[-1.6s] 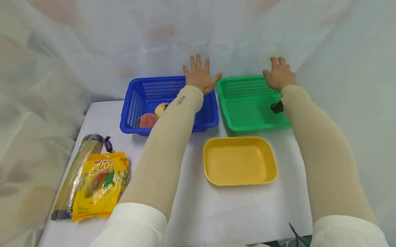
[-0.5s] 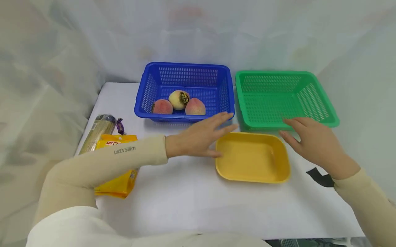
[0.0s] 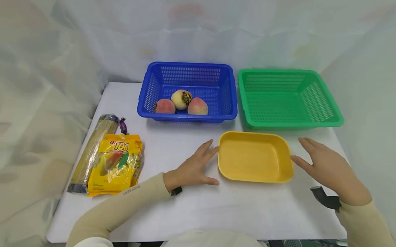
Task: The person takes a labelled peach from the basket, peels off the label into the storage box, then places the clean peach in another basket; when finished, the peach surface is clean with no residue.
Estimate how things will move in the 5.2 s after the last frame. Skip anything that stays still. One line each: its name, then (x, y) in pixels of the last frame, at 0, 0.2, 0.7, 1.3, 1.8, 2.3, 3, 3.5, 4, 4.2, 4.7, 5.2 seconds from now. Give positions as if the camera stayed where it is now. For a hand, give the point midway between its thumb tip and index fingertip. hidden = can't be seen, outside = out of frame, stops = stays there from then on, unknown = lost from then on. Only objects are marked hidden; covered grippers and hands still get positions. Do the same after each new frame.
pink and yellow peach: (165, 107) (165, 107) (165, 107) (165, 107) (165, 107) (169, 107) (168, 106) (166, 93) (183, 108) (198, 122) (227, 143) (235, 140)
round black and yellow sticker label: hidden hidden hidden hidden hidden hidden hidden hidden (181, 117) (197, 131) (225, 147) (235, 140)
left hand: (215, 164) (216, 165) (215, 164) (182, 118) (160, 101) (165, 104) (164, 100) (161, 87) (179, 95) (195, 111) (225, 134) (231, 137)
right hand: (290, 151) (286, 163) (280, 160) (281, 152) (288, 155) (291, 160) (288, 161) (284, 158) (285, 155) (277, 151) (232, 146) (235, 143)

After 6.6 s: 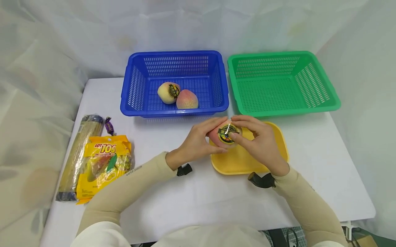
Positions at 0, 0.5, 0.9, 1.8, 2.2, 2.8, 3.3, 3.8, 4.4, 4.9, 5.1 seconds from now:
pink and yellow peach: (222, 134) (222, 134) (221, 134) (217, 133) (217, 128) (209, 122) (206, 121) (210, 124) (208, 126) (210, 131) (209, 131)
round black and yellow sticker label: (228, 133) (228, 134) (227, 134) (222, 135) (226, 131) (233, 131) (228, 140) (226, 146) stops
left hand: (223, 135) (223, 135) (222, 135) (220, 134) (215, 127) (207, 122) (204, 121) (207, 123) (205, 126) (208, 130) (207, 130)
right hand: (227, 130) (227, 131) (227, 131) (223, 133) (230, 135) (233, 130) (228, 136) (224, 142) stops

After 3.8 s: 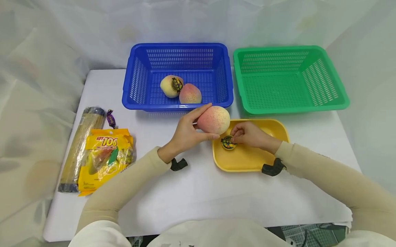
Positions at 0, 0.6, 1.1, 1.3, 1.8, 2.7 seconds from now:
pink and yellow peach: (214, 121) (212, 123) (213, 128) (213, 128) (212, 128) (250, 86)
left hand: (211, 120) (209, 122) (211, 126) (211, 127) (209, 126) (246, 87)
right hand: (227, 139) (228, 136) (227, 137) (226, 137) (223, 137) (248, 151)

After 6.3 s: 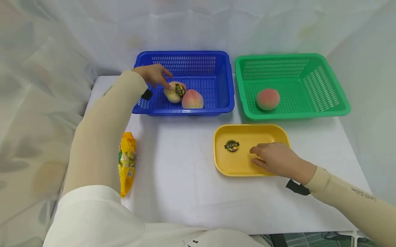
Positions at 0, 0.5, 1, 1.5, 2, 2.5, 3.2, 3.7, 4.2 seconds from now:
pink and yellow peach: (175, 92) (176, 92) (172, 88) (186, 74) (210, 112) (224, 131) (226, 133) stops
round black and yellow sticker label: (180, 90) (180, 90) (176, 86) (189, 71) (212, 113) (227, 133) (229, 134) (230, 136) (231, 138)

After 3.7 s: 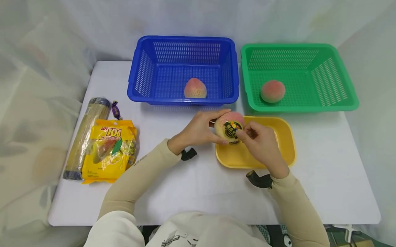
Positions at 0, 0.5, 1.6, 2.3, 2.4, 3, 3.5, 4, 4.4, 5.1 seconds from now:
pink and yellow peach: (230, 127) (230, 128) (231, 128) (230, 127) (230, 126) (225, 120) (224, 120) (222, 121) stops
round black and yellow sticker label: (233, 129) (233, 131) (234, 133) (234, 132) (233, 131) (233, 129) (249, 125) (256, 138) (253, 144) (252, 139)
left hand: (225, 127) (226, 129) (228, 129) (227, 128) (226, 127) (222, 122) (220, 120) (218, 121) stops
right hand: (236, 134) (235, 137) (238, 137) (236, 135) (236, 135) (235, 135) (251, 129) (258, 139) (254, 144) (254, 139)

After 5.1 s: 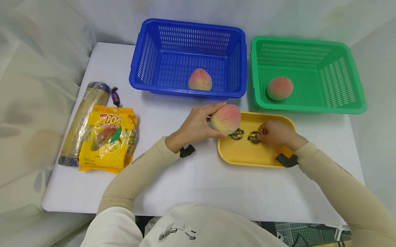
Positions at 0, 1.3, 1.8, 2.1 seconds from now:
pink and yellow peach: (226, 119) (234, 115) (281, 82) (306, 66)
left hand: (222, 119) (232, 115) (280, 81) (299, 66)
right hand: (258, 138) (265, 143) (277, 153) (283, 158)

